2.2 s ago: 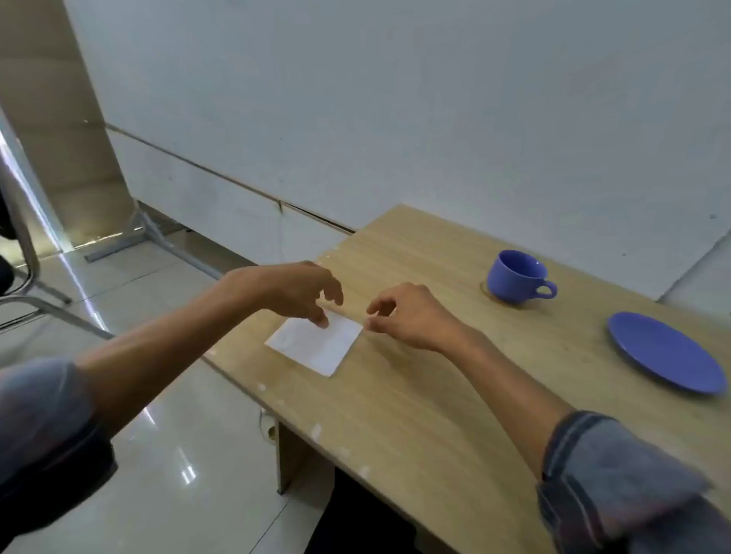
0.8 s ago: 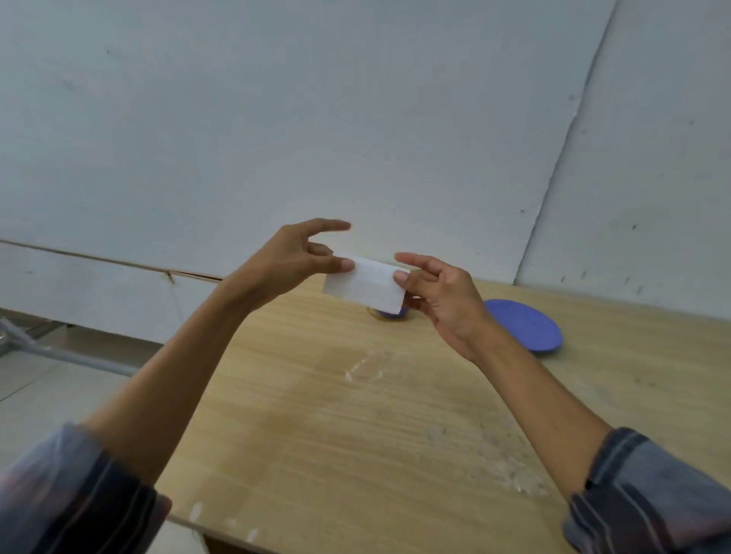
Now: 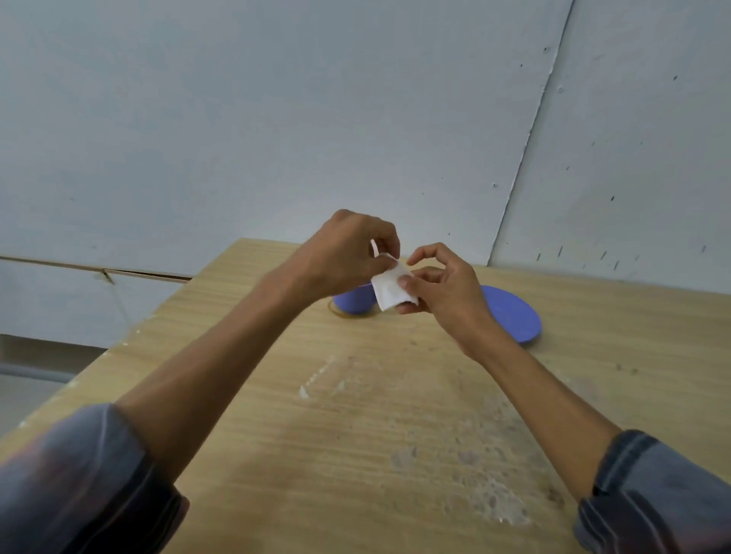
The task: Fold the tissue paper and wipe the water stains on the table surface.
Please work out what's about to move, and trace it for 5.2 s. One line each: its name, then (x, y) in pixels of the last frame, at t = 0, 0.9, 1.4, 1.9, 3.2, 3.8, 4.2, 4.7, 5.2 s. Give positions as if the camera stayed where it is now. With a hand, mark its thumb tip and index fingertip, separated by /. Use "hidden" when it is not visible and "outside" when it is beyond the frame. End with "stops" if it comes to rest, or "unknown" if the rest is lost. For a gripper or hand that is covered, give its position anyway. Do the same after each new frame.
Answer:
white tissue paper: (392, 286) (402, 266) (397, 286) (336, 261) (350, 255) (375, 291) (372, 314) (362, 317) (349, 322)
blue cup: (354, 298) (354, 298) (354, 283) (292, 260) (256, 277) stops
left hand: (391, 259)/(394, 260) (347, 265)/(344, 249) (358, 299)/(345, 248) (295, 272)/(279, 221) (343, 245)/(344, 248) (320, 302)/(323, 294) (319, 309)/(321, 300) stops
right hand: (403, 280)/(407, 268) (397, 275)/(396, 261) (378, 287)/(378, 286) (315, 261)/(314, 262) (359, 251)/(363, 228) (383, 294)/(375, 290) (395, 328)/(373, 326) (393, 329)/(367, 326) (373, 334)/(348, 330)

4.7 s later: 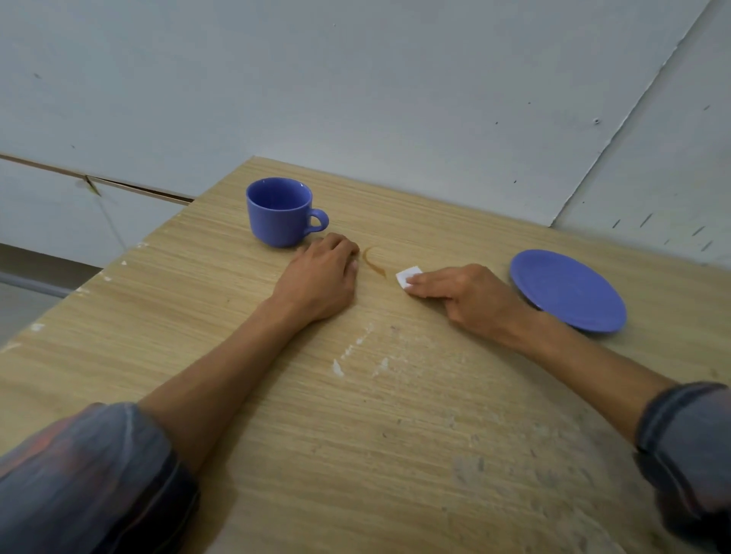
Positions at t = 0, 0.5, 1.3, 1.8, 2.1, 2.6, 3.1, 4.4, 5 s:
white tissue paper: (408, 276) (392, 281) (409, 251) (371, 235) (379, 242) (377, 259) (380, 255) (434, 267) (425, 264)
left hand: (355, 260)/(355, 248) (355, 262)/(356, 246) (359, 236)/(375, 231) (366, 238)/(369, 242) (359, 244)/(379, 235) (382, 277)/(372, 267) (397, 278)/(377, 257) (443, 289)/(423, 278) (440, 278)/(414, 275)
right hand: (445, 297)/(412, 289) (422, 301)/(390, 292) (422, 247)/(417, 228) (426, 245)/(421, 230) (437, 267)/(420, 262) (422, 280)/(414, 263) (422, 281)/(413, 263) (462, 282)/(455, 280) (460, 281)/(455, 287)

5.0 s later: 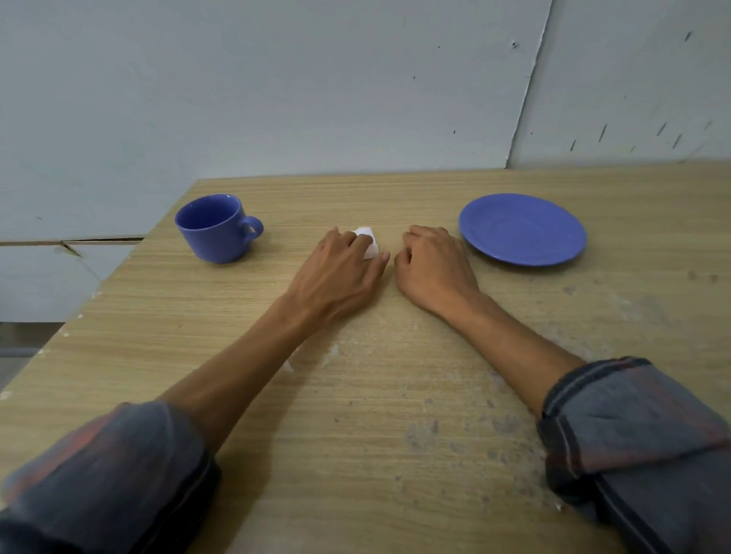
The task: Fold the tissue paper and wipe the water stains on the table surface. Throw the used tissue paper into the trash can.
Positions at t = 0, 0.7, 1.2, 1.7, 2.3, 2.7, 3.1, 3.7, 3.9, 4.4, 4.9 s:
white tissue paper: (367, 241) (352, 261) (364, 250) (340, 242) (332, 230) (346, 267) (346, 239) (634, 213) outside hidden outside
left hand: (382, 252)/(362, 255) (348, 273)/(354, 268) (359, 263)/(362, 248) (374, 262)/(347, 247) (348, 242)/(335, 249) (333, 264)/(342, 265) (346, 220)/(353, 224) (617, 225)/(625, 205) outside unknown
right hand: (406, 249)/(408, 256) (405, 252)/(408, 266) (408, 252)/(406, 245) (407, 251)/(405, 245) (406, 251)/(405, 249) (365, 262)/(350, 251) (354, 256)/(350, 231) (678, 218)/(674, 209) outside unknown

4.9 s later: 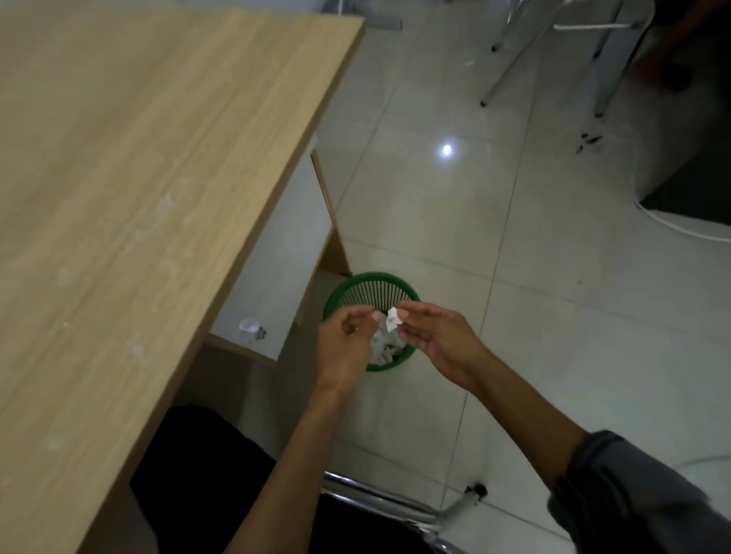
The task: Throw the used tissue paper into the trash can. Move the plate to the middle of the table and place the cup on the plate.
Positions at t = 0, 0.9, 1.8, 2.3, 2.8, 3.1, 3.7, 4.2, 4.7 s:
left hand: (377, 314)/(377, 311) (366, 280)/(370, 280) outside outside outside outside outside outside unknown
right hand: (399, 314)/(396, 306) (372, 252)/(371, 245) outside outside outside outside outside outside unknown

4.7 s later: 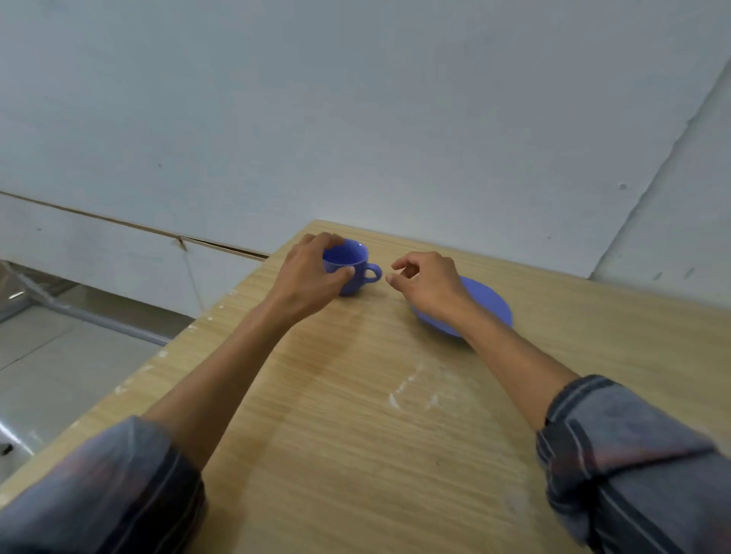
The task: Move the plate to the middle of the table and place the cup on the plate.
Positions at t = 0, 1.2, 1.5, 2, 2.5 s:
blue cup: (346, 266) (465, 277) (465, 286) stops
left hand: (347, 266)/(341, 238) (484, 293)/(455, 253) (484, 302)/(455, 263) (483, 307)/(451, 267) (487, 307)/(447, 265)
right hand: (388, 274)/(391, 269) (508, 290)/(505, 287) (506, 300)/(506, 295) stops

